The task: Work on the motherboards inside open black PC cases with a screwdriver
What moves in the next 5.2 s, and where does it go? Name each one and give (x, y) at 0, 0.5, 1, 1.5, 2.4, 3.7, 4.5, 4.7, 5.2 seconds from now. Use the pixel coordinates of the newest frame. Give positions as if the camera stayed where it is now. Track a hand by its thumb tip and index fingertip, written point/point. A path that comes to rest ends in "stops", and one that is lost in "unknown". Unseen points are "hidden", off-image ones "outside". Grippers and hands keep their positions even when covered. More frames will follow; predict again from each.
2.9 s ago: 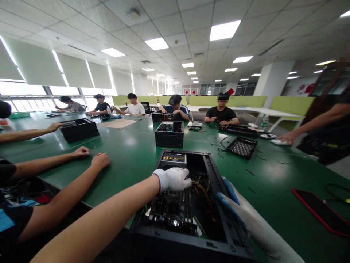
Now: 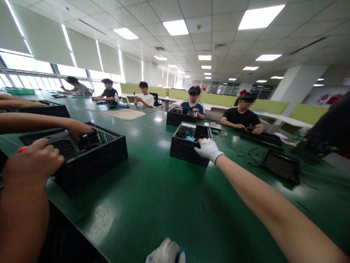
black PC case with green motherboard: (191, 143) (210, 183) (261, 254) outside outside outside outside stops
CPU cooler with light blue fan: (190, 138) (190, 138) (190, 138) (190, 138) (228, 237) (258, 218) (252, 219) (249, 220) (246, 218)
left hand: (115, 183)/(122, 188) (182, 254)/(180, 256) outside outside outside outside (228, 254)/(229, 231) (223, 250)/(226, 231) unknown
right hand: (196, 148)/(199, 143) (223, 207)/(229, 200) outside unknown

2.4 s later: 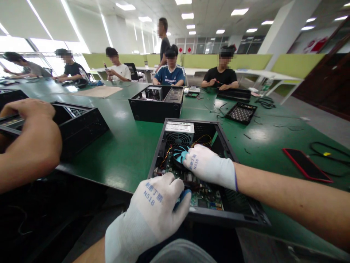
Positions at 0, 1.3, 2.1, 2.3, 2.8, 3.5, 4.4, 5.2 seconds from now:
CPU cooler with light blue fan: (183, 156) (206, 143) (205, 144) (204, 145) (205, 145) (205, 145) stops
left hand: (186, 191)/(179, 198) (184, 188)/(183, 190) (185, 166)/(189, 157) (183, 165)/(188, 158) unknown
right hand: (190, 166)/(190, 168) (204, 148)/(210, 143) (202, 148)/(206, 144) stops

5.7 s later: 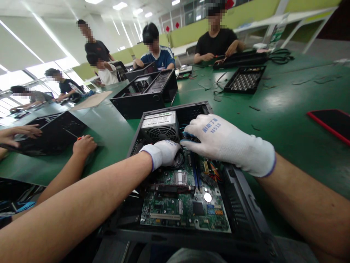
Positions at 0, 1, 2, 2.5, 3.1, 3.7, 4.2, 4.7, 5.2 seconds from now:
black PC case with green motherboard: (182, 183) (182, 183) (182, 183) (175, 173) (148, 162) (63, 146) stops
large black PC case with blue motherboard: (145, 94) (145, 94) (145, 94) (145, 94) (145, 94) (145, 94) (142, 99) (145, 104) (152, 128)
left hand: (176, 162)/(180, 150) (176, 163)/(178, 152) (177, 165)/(179, 150) (189, 152)/(181, 156) (134, 259)/(146, 239) (143, 183)/(145, 183) (143, 180)/(144, 182) (144, 179)/(145, 180) (129, 173)/(131, 174)
right hand: (181, 144)/(189, 136) (182, 144)/(189, 138) (182, 143)/(189, 135) (219, 144)/(219, 124) (171, 143)/(175, 124) (117, 134)/(125, 116) (148, 102)/(149, 95) (147, 111)/(148, 104) (178, 145)/(173, 136)

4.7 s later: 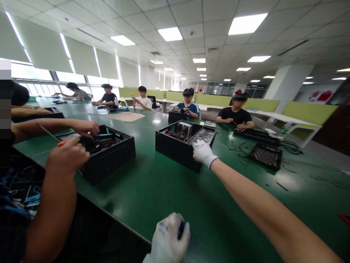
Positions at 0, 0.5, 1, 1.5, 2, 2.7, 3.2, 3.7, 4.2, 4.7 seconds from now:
large black PC case with blue motherboard: (185, 143) (199, 170) (214, 191) (237, 228) (231, 230) (238, 236) (234, 235) (233, 233) (231, 232) (228, 231)
square black CPU cooler fan: hidden hidden (217, 199) (217, 199) (217, 199) (203, 192) (221, 176) (217, 173) stops
left hand: (185, 222)/(183, 224) (192, 212)/(189, 212) (202, 204)/(194, 208) outside outside outside outside outside outside (214, 198)/(211, 191)
right hand: (191, 152)/(193, 146) (237, 201)/(228, 188) (291, 256)/(269, 234) unknown

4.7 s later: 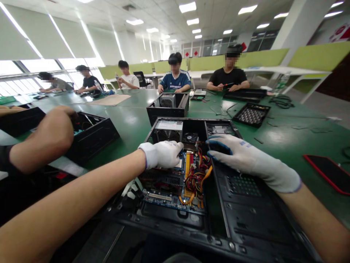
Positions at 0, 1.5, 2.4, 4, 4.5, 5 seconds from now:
large black PC case with blue motherboard: (194, 183) (194, 183) (194, 183) (190, 176) (171, 166) (113, 149)
left hand: (178, 159)/(179, 154) (179, 166)/(180, 159) (176, 165)/(180, 160) (185, 159)/(183, 153) (162, 201)/(158, 203) unknown
right hand: (209, 153)/(205, 143) (211, 160)/(204, 145) (210, 159)/(204, 146) (231, 149)/(233, 131) (219, 150)/(209, 147) (148, 137)/(152, 132)

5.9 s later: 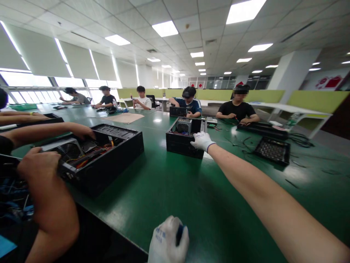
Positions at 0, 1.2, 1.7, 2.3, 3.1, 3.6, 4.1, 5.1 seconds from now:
black PC case with dark motherboard: (186, 137) (255, 234) (264, 249) (270, 256) (268, 254) (270, 256) (261, 251) (261, 251)
round dark CPU cooler fan with blue hub: hidden (254, 225) (254, 225) (226, 214) (250, 204) (247, 189) (268, 200) (272, 202)
left hand: (183, 227)/(182, 232) outside outside outside outside outside (233, 226)/(228, 214) (216, 216)/(215, 207)
right hand: (192, 142)/(194, 137) outside outside (233, 232)/(232, 215) (255, 211)/(252, 209) (237, 190)/(240, 187) (254, 196)/(249, 192) (255, 204)/(251, 197)

